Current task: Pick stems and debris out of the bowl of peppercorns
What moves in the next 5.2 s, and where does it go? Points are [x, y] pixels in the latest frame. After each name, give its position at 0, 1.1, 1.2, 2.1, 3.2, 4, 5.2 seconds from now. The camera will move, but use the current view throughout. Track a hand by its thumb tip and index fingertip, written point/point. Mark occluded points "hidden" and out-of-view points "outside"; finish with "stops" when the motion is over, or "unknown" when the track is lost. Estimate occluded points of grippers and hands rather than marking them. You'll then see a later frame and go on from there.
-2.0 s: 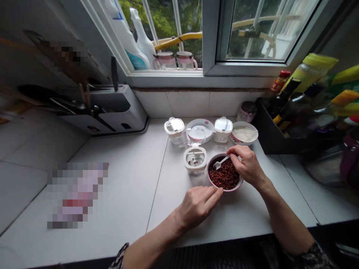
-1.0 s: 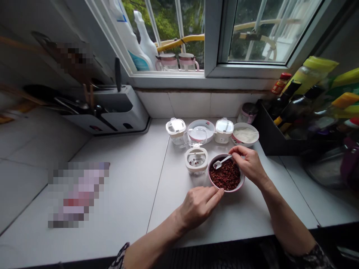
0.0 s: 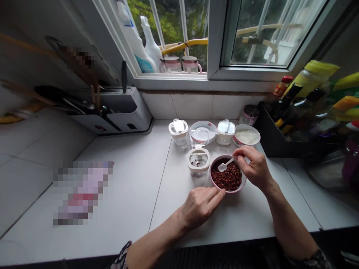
small white plastic spoon: [226, 164] [227, 165] [226, 166] [221, 155] [225, 165] [222, 167] [222, 163]
right hand: [239, 154]/[233, 158] [237, 155]/[232, 160] [237, 155]/[231, 160] [235, 152]/[230, 151] [234, 156]/[230, 160] [233, 157]/[227, 161] [234, 155]/[229, 156]

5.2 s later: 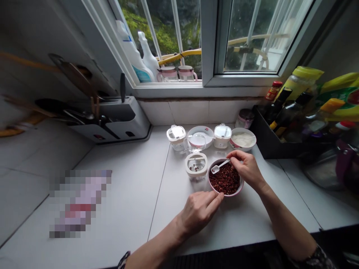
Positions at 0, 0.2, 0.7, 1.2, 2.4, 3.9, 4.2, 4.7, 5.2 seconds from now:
small white plastic spoon: [220, 166] [221, 162] [203, 166] [220, 166] [213, 157] [220, 169] [220, 168] stops
right hand: [231, 158]/[226, 159] [233, 155]/[229, 156] [223, 169]/[210, 168] [230, 159]/[225, 163] [227, 157]/[224, 155] [230, 159]/[225, 163] [231, 159]/[226, 163] [230, 159]/[225, 162] [232, 157]/[228, 160]

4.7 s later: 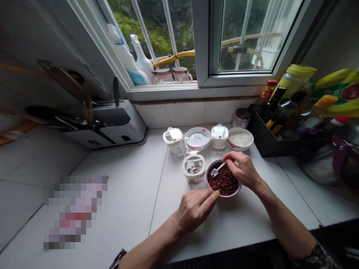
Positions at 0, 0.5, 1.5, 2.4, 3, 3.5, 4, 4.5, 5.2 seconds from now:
small white plastic spoon: [218, 169] [219, 167] [220, 168] [217, 170] [218, 168] [218, 166] [207, 158] [216, 157] [217, 170]
right hand: [228, 159]/[223, 163] [229, 157]/[225, 160] [230, 159]/[225, 163] [227, 160]/[222, 164] [229, 160]/[224, 162] [228, 159]/[225, 160] [222, 157]/[218, 156] [230, 154]/[226, 153] [226, 160]/[222, 164]

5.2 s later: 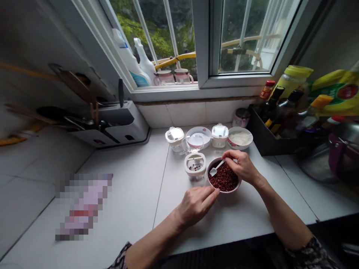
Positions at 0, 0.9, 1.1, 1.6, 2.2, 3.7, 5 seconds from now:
small white plastic spoon: [217, 167] [218, 165] [218, 165] [214, 153] [220, 161] [219, 167] [212, 156]
right hand: [226, 158]/[222, 161] [227, 157]/[225, 158] [227, 156]/[225, 157] [226, 151]/[224, 150] [232, 153]/[227, 156] [228, 157]/[223, 160] [224, 154]/[221, 153]

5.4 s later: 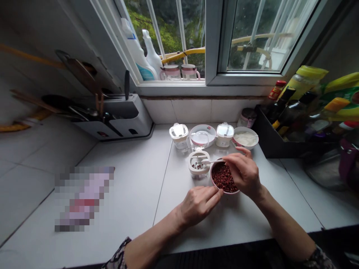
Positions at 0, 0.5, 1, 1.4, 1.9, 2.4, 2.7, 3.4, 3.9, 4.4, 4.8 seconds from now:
small white plastic spoon: [213, 162] [224, 169] [224, 167] [223, 168] [224, 166] [218, 156] [210, 160] [223, 165] stops
right hand: [231, 162]/[221, 162] [234, 159]/[227, 163] [235, 157]/[229, 161] [234, 158]/[228, 161] [235, 158]/[230, 160] [231, 154]/[227, 152] [230, 165]/[218, 162] [232, 157]/[225, 160] [234, 155]/[228, 158] stops

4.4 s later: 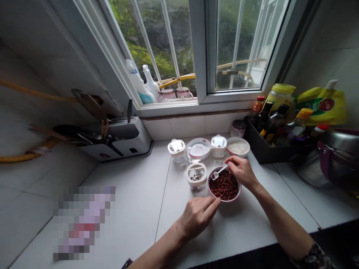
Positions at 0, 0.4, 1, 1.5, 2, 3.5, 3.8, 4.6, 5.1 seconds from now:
small white plastic spoon: [220, 171] [219, 172] [221, 171] [208, 167] [221, 173] [219, 177] [220, 174] [204, 171] [221, 171]
right hand: [228, 162]/[224, 165] [228, 162]/[224, 165] [229, 162]/[225, 164] [220, 163]/[216, 162] [230, 162]/[225, 164] [227, 165]/[223, 168] [226, 163]/[224, 165] [218, 169]/[214, 168] [229, 162]/[226, 163]

